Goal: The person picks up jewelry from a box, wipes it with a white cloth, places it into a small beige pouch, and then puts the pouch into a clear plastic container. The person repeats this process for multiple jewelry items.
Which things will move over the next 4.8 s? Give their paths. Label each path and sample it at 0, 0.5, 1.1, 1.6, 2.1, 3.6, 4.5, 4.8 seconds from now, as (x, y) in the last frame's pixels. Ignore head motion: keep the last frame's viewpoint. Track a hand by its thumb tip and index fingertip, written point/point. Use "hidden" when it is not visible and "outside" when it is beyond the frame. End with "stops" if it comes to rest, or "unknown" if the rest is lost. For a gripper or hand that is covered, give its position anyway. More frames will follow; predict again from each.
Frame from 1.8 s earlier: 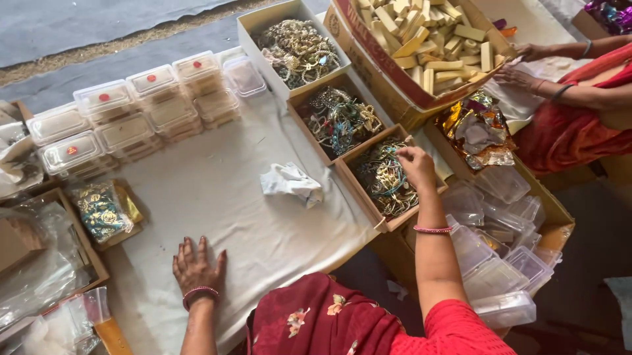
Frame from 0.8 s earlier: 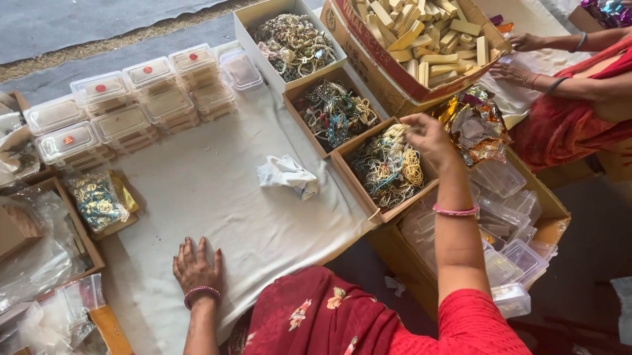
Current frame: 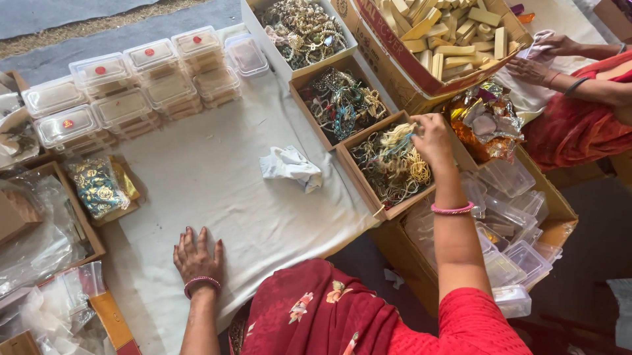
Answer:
white wiping cloth: (290, 168) (290, 168) (290, 168) (290, 168) (290, 168) (228, 212) (222, 230) (270, 186)
thin dark bead necklace: hidden hidden hidden hidden hidden (218, 241) (237, 205) (234, 219)
tangle of colourful bead necklaces: (393, 163) (393, 157) (394, 164) (393, 161) (383, 170) (399, 166) stops
left hand: (219, 242)/(203, 228) (221, 243)/(203, 229) (218, 244)/(202, 231) (218, 242)/(202, 228) (233, 231)/(217, 222) (203, 256)/(203, 254) (210, 242)/(194, 243) (206, 243)/(196, 248)
right hand: (413, 139)/(410, 127) (375, 173)/(384, 165) (434, 124)/(433, 116) (375, 184)/(367, 180) (390, 147)/(390, 148) (248, 215)/(242, 213) (238, 233)/(216, 236) (277, 191)/(266, 185)

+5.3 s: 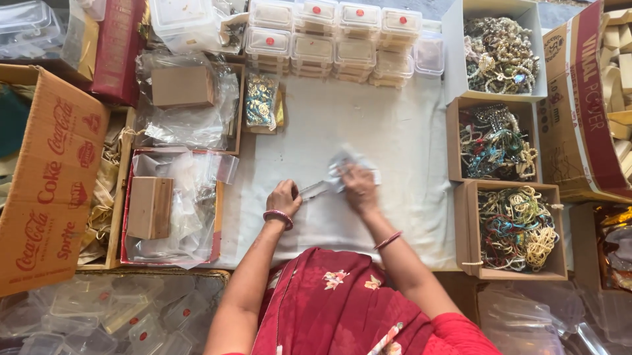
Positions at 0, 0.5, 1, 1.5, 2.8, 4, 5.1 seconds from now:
white wiping cloth: (349, 167) (342, 184) (317, 184) (408, 178) stops
thin dark bead necklace: (316, 189) (317, 177) (354, 182) (332, 186) (330, 189) (324, 192) (320, 193)
left hand: (298, 196)/(294, 192) (310, 178)/(304, 173) (293, 185)/(288, 183) (305, 179)/(303, 181) (325, 193)/(326, 191) (327, 197)/(324, 191) (324, 195)/(320, 186)
right hand: (349, 180)/(340, 167) (346, 194)/(333, 183) (317, 196)/(305, 182) (364, 179)/(366, 158) (337, 183)/(337, 178) (327, 198)/(327, 189) (326, 196)/(324, 188)

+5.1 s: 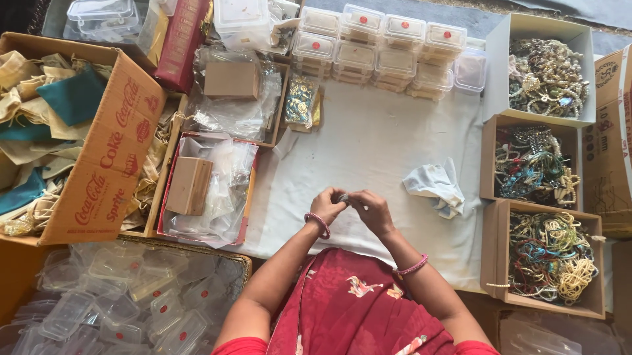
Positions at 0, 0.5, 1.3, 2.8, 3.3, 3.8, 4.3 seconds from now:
small clear plastic bag: (284, 146) (308, 160) (352, 187) (348, 205) (353, 205) (344, 200) (344, 199)
left hand: (348, 202)/(345, 193) (325, 174)/(305, 168) (347, 192)/(349, 169) (364, 213)/(358, 202) (356, 208)/(357, 192) (357, 200)/(352, 192) (347, 209)/(354, 184)

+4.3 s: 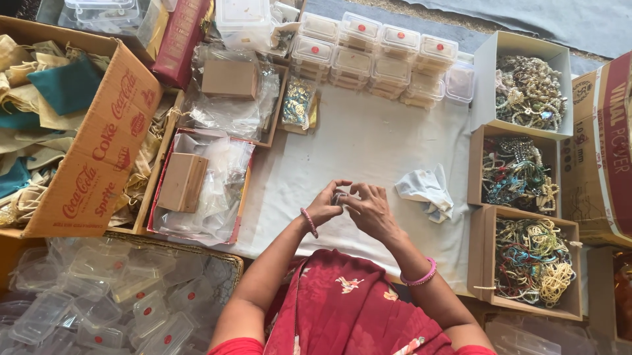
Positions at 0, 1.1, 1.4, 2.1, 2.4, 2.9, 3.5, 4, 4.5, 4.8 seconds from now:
thin dark bead necklace: (341, 197) (345, 198) hidden hidden hidden hidden (346, 194) (362, 184) (373, 196) (375, 195)
small clear plastic bag: (341, 197) (345, 198) (349, 194) (349, 196) (352, 194) (357, 193) (346, 194) (361, 183) (371, 195) (374, 193)
left hand: (340, 209)/(348, 185) (346, 188)/(347, 191) (350, 187)/(351, 189) (351, 191)/(349, 191) (350, 187)/(348, 184) (341, 185)/(348, 187) (350, 195)/(349, 185) (306, 170)/(303, 163) (53, 152)/(34, 149) (56, 167)/(40, 151)
right hand: (348, 208)/(341, 201) (351, 204)/(348, 201) (349, 200)/(357, 190) (352, 201)/(355, 193) (349, 203)/(352, 198) (361, 198)/(366, 198) (360, 191)/(362, 175) (357, 191)/(369, 188) (375, 194)/(378, 193) (376, 191)/(382, 189)

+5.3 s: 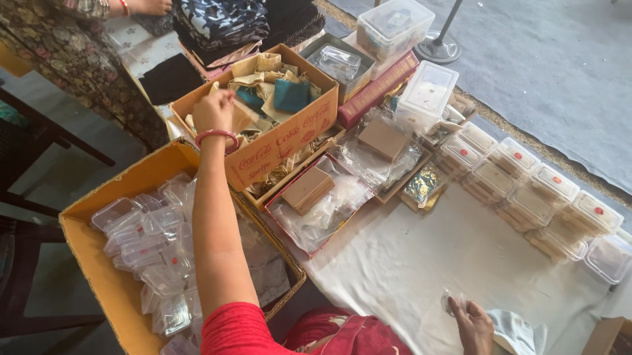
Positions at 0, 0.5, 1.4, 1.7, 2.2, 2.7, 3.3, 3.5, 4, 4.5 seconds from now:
thin dark bead necklace: (450, 304) (425, 290) (416, 298) (411, 295) (411, 298) hidden hidden hidden hidden hidden
small clear plastic bag: (451, 302) (425, 289) (412, 300) (410, 298) (412, 298) (415, 304) (414, 302) (416, 302) hidden hidden
small beige pouch: (240, 112) (374, 193) (393, 263) (397, 262) (405, 267) (413, 275) (420, 280) (421, 280) (426, 290) (426, 288)
left hand: (231, 101)/(237, 98) (357, 176)/(370, 175) (402, 277)/(400, 273) (403, 279)/(405, 279) (403, 286)/(411, 280) (407, 294)/(419, 290) (408, 294)/(412, 287) (404, 292)/(410, 281) (418, 287)/(427, 273) (425, 293)/(436, 279)
right hand: (452, 299)/(457, 302) (430, 286)/(436, 287) (422, 293)/(431, 296) (421, 295)/(424, 293) (415, 294)/(419, 291) (417, 296)/(421, 291) (413, 297)/(424, 297) (415, 296)/(439, 293) (423, 293)/(430, 284) (424, 296)/(430, 292)

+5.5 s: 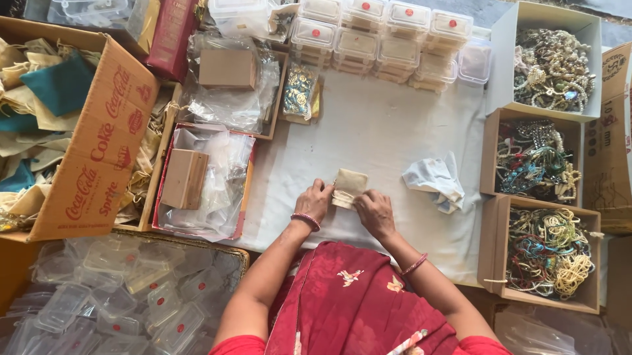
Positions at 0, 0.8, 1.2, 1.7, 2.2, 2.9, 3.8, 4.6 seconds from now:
small beige pouch: (349, 187) (350, 188) (349, 184) (350, 186) (347, 191) (379, 163) (369, 178) (362, 192)
clear plastic container: hidden hidden hidden hidden hidden hidden (346, 198) (328, 186)
left hand: (326, 194)/(332, 187) (337, 190)/(332, 181) (344, 202)/(345, 198) (350, 199)/(346, 195) (345, 197)/(342, 186) (189, 262)/(140, 286) (367, 209)/(359, 151) (338, 185)/(315, 186)
right hand: (355, 204)/(356, 198) (356, 197)/(356, 193) (354, 206)/(351, 200) (355, 199)/(353, 195) (347, 204)/(348, 181) (384, 162)/(383, 161) (376, 183)/(379, 163) (369, 191)/(374, 174)

